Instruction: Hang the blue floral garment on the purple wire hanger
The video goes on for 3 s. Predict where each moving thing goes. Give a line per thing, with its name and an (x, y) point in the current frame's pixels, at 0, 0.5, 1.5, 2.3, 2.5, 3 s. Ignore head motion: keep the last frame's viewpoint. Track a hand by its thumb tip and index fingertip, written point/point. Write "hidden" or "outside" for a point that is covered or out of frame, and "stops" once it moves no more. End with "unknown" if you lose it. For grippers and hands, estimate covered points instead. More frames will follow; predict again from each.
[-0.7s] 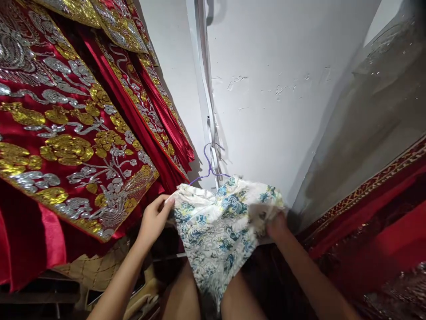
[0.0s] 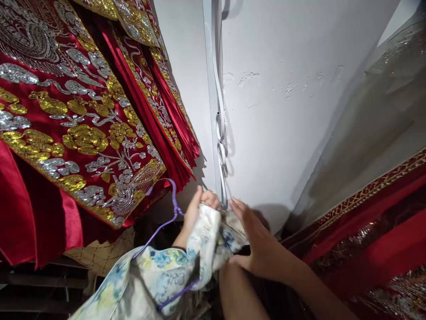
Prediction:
blue floral garment: (170, 274) (209, 207) (203, 227) (205, 219) stops
purple wire hanger: (174, 218) (233, 162) (226, 170) stops
left hand: (201, 182)/(206, 205) (198, 219)/(206, 220) (227, 275)/(222, 262) unknown
right hand: (234, 255)/(228, 206) (262, 200)/(259, 184) (229, 271)/(240, 295) (230, 270)/(222, 297) (229, 269)/(223, 298) (225, 191)/(224, 202)

